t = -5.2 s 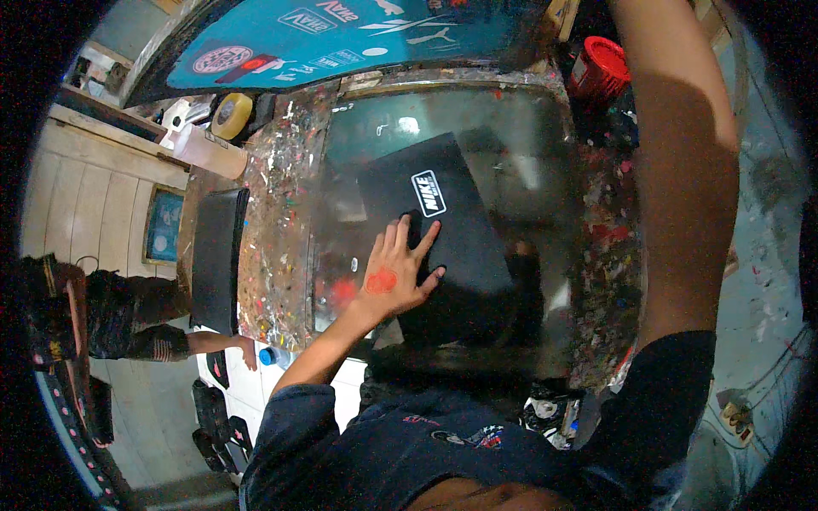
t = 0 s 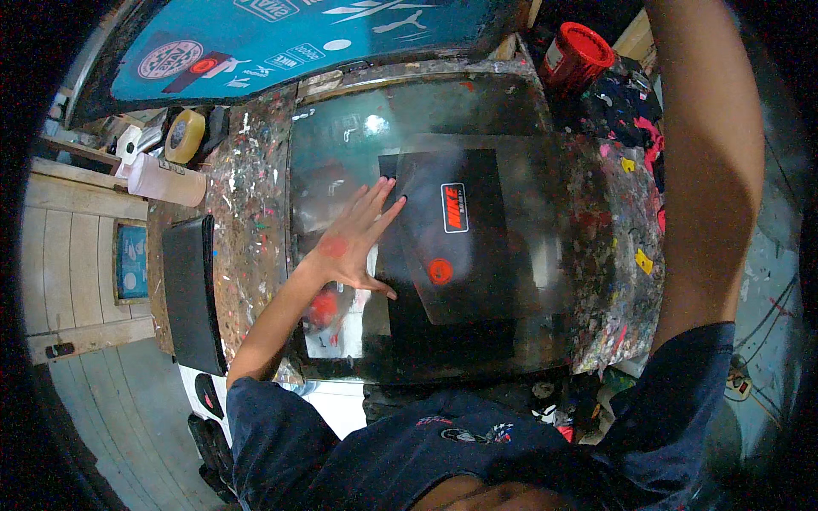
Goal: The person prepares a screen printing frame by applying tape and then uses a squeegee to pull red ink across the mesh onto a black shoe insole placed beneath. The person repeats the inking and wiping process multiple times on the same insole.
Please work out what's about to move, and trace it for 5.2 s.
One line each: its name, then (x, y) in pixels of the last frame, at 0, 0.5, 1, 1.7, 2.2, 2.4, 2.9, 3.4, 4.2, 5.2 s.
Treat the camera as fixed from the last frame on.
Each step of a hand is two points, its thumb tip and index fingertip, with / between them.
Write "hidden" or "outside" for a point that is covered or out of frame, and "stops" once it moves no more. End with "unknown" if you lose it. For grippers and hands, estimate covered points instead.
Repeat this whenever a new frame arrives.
blue mesh screen printing frame: hidden hidden (299, 27) (293, 23) (314, 188) (345, 195) (355, 185) (354, 189) (262, 79) (308, 24)
black insole sheet with Nike logo: (447, 255) (448, 255) (449, 254) (414, 391) (414, 391) (414, 391) (414, 391) (414, 391) (424, 264) (169, 287)
translucent plastic film: (458, 236) (459, 236) (460, 235) (511, 208) (628, 218) stops
small wooden squeegee: hidden hidden hidden hidden (476, 231) (463, 263) (459, 148) (461, 274) hidden hidden

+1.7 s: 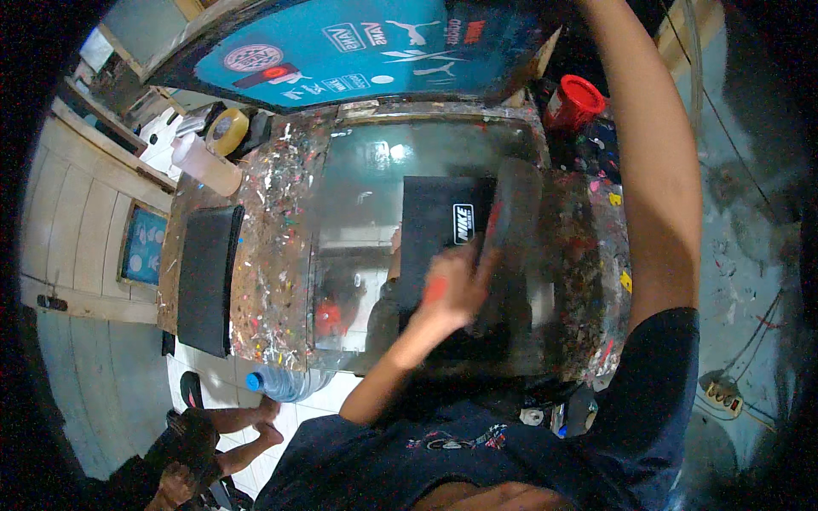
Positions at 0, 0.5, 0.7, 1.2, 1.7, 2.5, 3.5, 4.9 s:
blue mesh screen printing frame: (358, 54) (357, 182) (372, 201) (379, 197) (377, 200) (339, 89) (357, 56) (389, 200)
black insole sheet with Nike logo: (447, 262) (447, 262) (447, 262) (447, 262) (447, 262) (434, 266) (186, 266) hidden
translucent plastic film: (509, 230) (610, 239) stops
small wooden squeegee: hidden (482, 228) (468, 266) (468, 178) (464, 281) hidden hidden (464, 277)
left hand: (494, 260)/(484, 246) (401, 282)/(372, 213) (405, 309)/(389, 267) (407, 309)/(388, 272) (392, 312)/(360, 273) (387, 314)/(325, 274) (161, 319)/(151, 323) (385, 307)/(380, 278)
right hand: outside (452, 263)/(475, 217) (445, 273)/(459, 250) (451, 172)/(458, 156) (450, 295)/(454, 276) (455, 57)/outside outside (454, 313)/(465, 271)

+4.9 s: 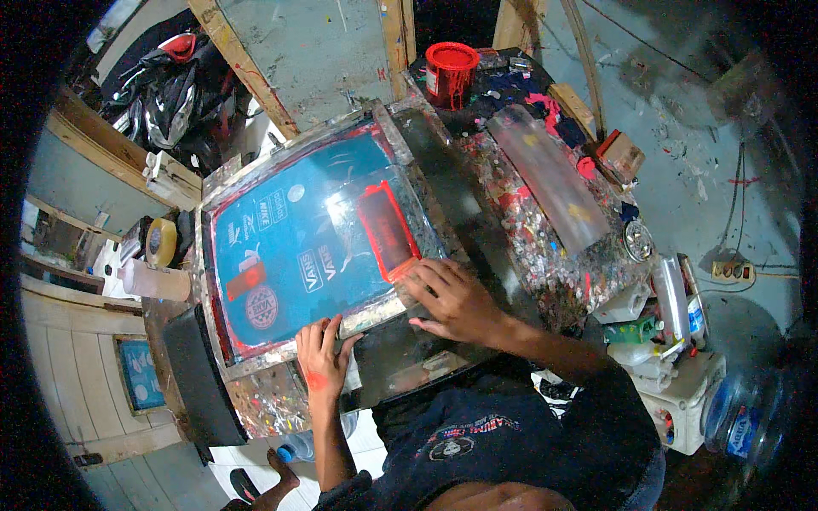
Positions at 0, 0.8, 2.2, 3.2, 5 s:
blue mesh screen printing frame: (313, 243) (227, 167) (305, 249) (317, 239) (319, 239)
translucent plastic film: (547, 179) (543, 178) hidden (536, 205) (542, 203)
small dark wiping rag: hidden hidden hidden (528, 170) (588, 210)
left hand: (355, 339)/(337, 316) (574, 250)/(569, 225) (407, 344)/(382, 324) (347, 346)/(309, 331) (345, 342)/(311, 326)
right hand: (417, 318)/(406, 277) (319, 121)/(308, 50) (409, 298)/(401, 271) (516, 173)/(526, 160) (579, 206)/(589, 204)

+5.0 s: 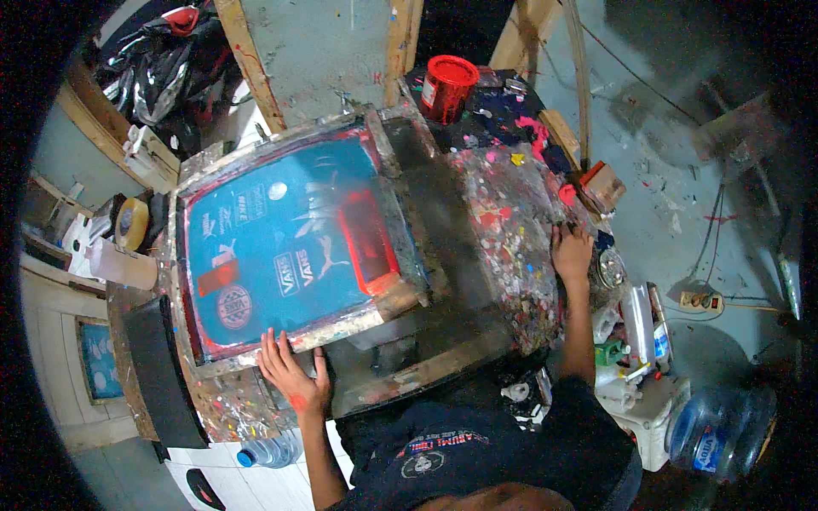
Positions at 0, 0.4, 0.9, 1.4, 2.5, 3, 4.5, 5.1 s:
translucent plastic film: (518, 224) (511, 218) (489, 211) (486, 196) stops
small dark wiping rag: (564, 234) (572, 230) hidden hidden (487, 98) (490, 130) (489, 144) (485, 124)
right hand: (555, 230)/(564, 229) (563, 218)/(576, 221) (473, 216)/(480, 177) (470, 197)/(477, 161) (467, 109)/(474, 98) (482, 140)/(482, 131) (482, 145)/(493, 133) (478, 124)/(487, 107)

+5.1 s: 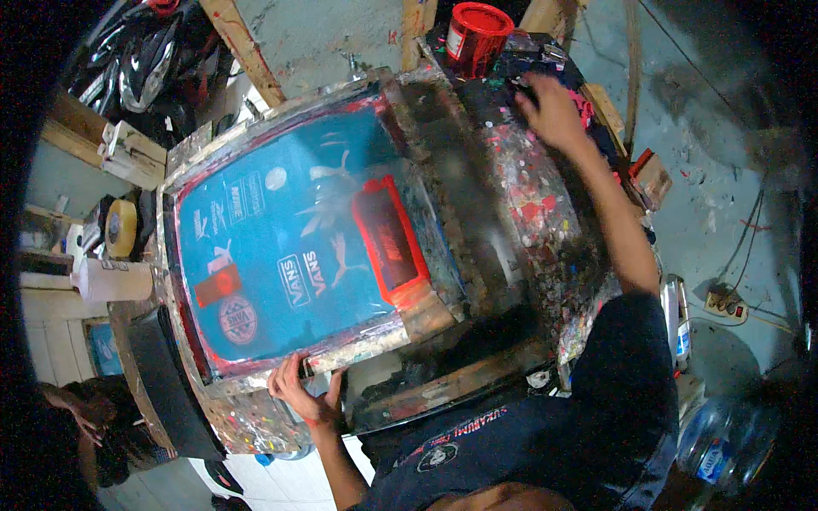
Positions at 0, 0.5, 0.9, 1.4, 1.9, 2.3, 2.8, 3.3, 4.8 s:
translucent plastic film: (537, 198) (536, 196) (535, 194) (514, 188) (515, 187) (530, 188) (548, 192) (575, 200) (569, 192)
left hand: (341, 367)/(295, 353) (344, 364)/(299, 349) (345, 365)/(302, 351) (349, 375)/(305, 360) (346, 371)/(303, 358) (342, 369)/(302, 355) (337, 369)/(298, 352) (329, 372)/(303, 335) (555, 171)/(553, 142)

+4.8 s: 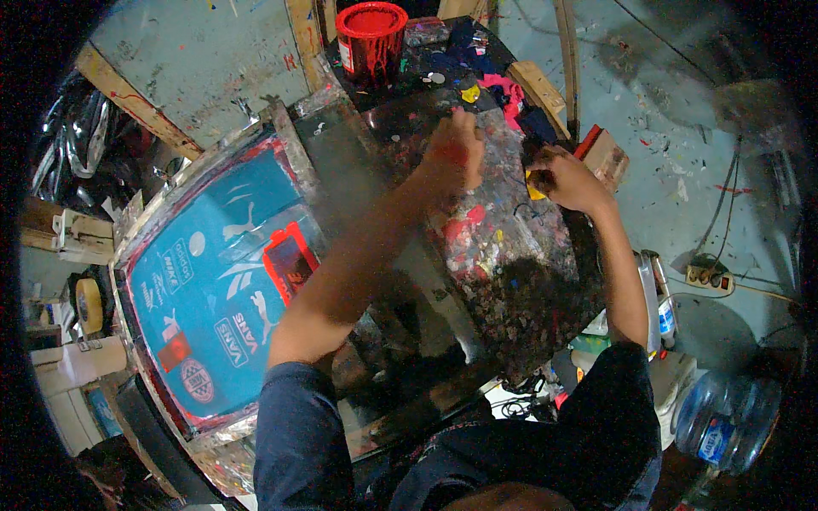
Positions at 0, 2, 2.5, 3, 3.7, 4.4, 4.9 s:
translucent plastic film: (486, 204) (494, 215) (494, 223) (496, 219) (489, 206) stops
left hand: (485, 169)/(476, 137) (531, 217)/(535, 181) (526, 213)/(528, 178) (527, 214)/(531, 179) (478, 129)/(461, 100) (470, 127)/(457, 97) (473, 128)/(464, 93)
right hand: (538, 183)/(531, 168) (549, 189)/(545, 188) (548, 180)/(536, 185) (540, 183)/(533, 182) (499, 109)/(495, 99) (479, 99)/(477, 92) (491, 98)/(487, 95)

